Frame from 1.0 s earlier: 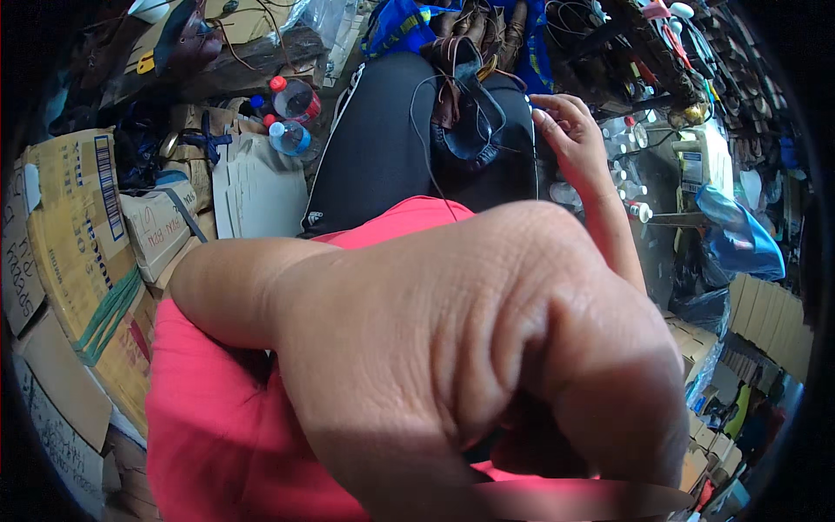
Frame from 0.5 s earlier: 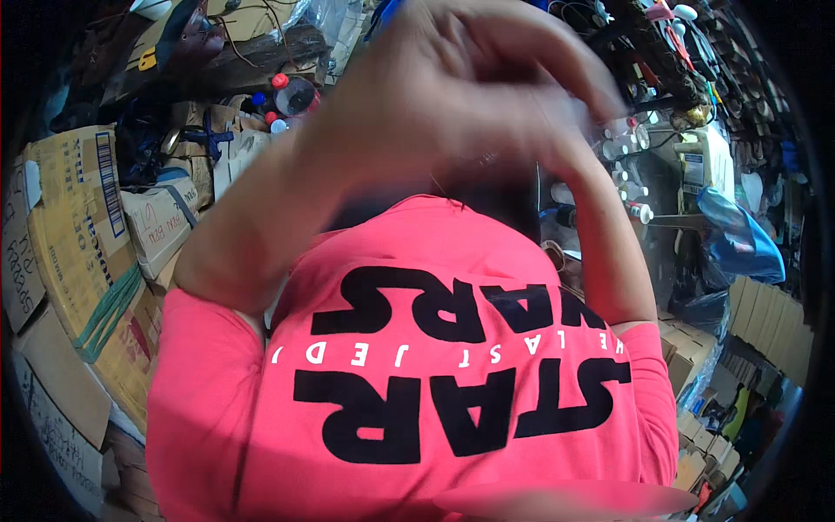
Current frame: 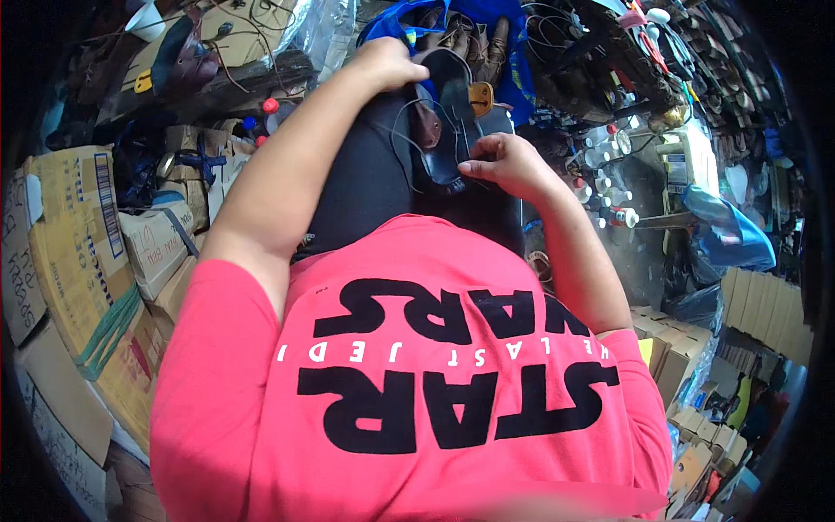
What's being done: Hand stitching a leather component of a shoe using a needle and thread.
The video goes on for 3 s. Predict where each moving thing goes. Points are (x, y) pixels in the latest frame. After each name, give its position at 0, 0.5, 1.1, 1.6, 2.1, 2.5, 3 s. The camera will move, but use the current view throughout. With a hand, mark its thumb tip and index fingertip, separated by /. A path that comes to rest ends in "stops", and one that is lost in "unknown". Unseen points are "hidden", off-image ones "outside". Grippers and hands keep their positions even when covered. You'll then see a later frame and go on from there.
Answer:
needle with dark thread: (459, 141) (460, 130) (502, 121) (512, 138) (542, 108) (467, 97) (450, 99)
left hand: (425, 76)/(399, 71) (425, 79)/(419, 61) (390, 146)/(385, 138) (452, 186)/(456, 167) (451, 189)/(455, 166) (456, 145)/(478, 139) (455, 147)/(466, 139)
right hand: (463, 172)/(472, 165) (470, 158)/(479, 169) (477, 147)/(486, 155) (483, 159)/(509, 170) (549, 173)/(551, 188) (518, 173)/(503, 157) (522, 169)/(505, 160)

